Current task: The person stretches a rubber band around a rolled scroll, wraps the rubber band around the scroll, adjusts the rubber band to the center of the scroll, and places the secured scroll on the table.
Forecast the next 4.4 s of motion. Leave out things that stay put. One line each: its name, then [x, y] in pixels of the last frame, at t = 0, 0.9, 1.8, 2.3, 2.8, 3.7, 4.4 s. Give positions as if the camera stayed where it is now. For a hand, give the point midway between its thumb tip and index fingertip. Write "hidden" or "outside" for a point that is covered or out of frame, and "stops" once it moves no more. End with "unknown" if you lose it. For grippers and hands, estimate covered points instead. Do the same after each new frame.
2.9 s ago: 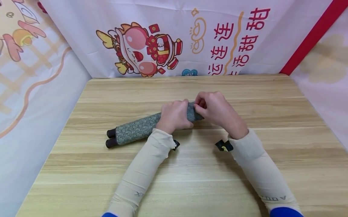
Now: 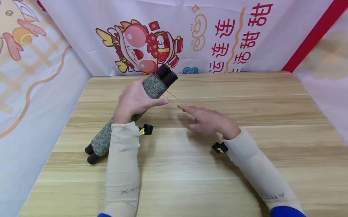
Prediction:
green patterned rolled scroll: [130, 116] [140, 118] [157, 118] [160, 118] [158, 115] [161, 114] [161, 113]
thin tan rubber band: [174, 99] hidden [194, 99] [198, 104] [196, 102] hidden hidden
left hand: [156, 90] [168, 92] [181, 100] [184, 105] [188, 104] [194, 104] [197, 103]
right hand: [179, 117] [174, 123] [195, 97] [195, 102] [201, 88] [203, 91] [204, 91]

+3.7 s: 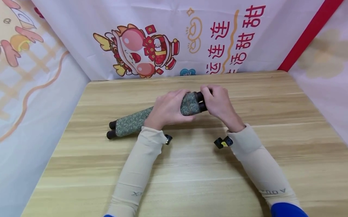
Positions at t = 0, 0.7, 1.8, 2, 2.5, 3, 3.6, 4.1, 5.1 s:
green patterned rolled scroll: [159, 116] [159, 115] [163, 112] [163, 112] [166, 111] [167, 109] [171, 106] stops
left hand: [191, 105] [194, 105] [187, 105] [191, 105] [184, 105] [183, 104] [180, 104] [182, 103] [176, 106]
right hand: [200, 92] [200, 92] [205, 91] [204, 91] [207, 90] [208, 88] [211, 87] stops

